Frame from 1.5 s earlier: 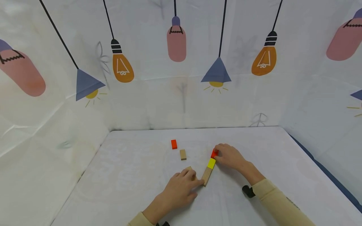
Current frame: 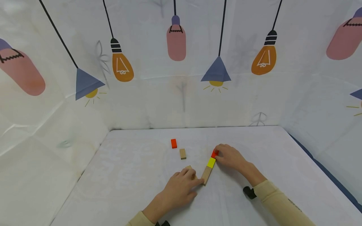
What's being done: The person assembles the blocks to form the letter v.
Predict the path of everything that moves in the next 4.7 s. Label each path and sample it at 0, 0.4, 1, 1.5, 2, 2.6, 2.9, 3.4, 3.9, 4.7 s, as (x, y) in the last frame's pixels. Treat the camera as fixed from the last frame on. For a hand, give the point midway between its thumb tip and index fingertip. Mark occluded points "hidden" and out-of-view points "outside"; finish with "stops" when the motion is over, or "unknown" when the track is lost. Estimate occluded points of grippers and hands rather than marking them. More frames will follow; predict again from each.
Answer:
left hand: (201, 190) (201, 190) (201, 190) (201, 190) (201, 190) (201, 190) (201, 189) (201, 184) (194, 173) (188, 164)

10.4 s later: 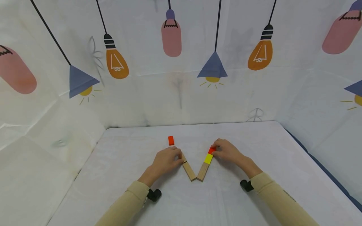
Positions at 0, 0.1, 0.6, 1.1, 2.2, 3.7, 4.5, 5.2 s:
left hand: (182, 162) (182, 162) (182, 162) (182, 162) (182, 162) (175, 149) (170, 143) (169, 143)

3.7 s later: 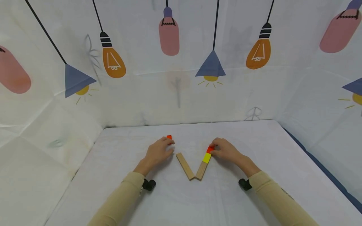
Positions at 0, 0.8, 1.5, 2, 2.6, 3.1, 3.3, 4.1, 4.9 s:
red block: (169, 137) (169, 139) (169, 139) (170, 139) (170, 140) (171, 141) (171, 142) (174, 144) (175, 147)
left hand: (173, 149) (168, 143) (168, 142) (168, 142) (168, 143) (169, 145) (170, 145) (173, 147) (175, 151)

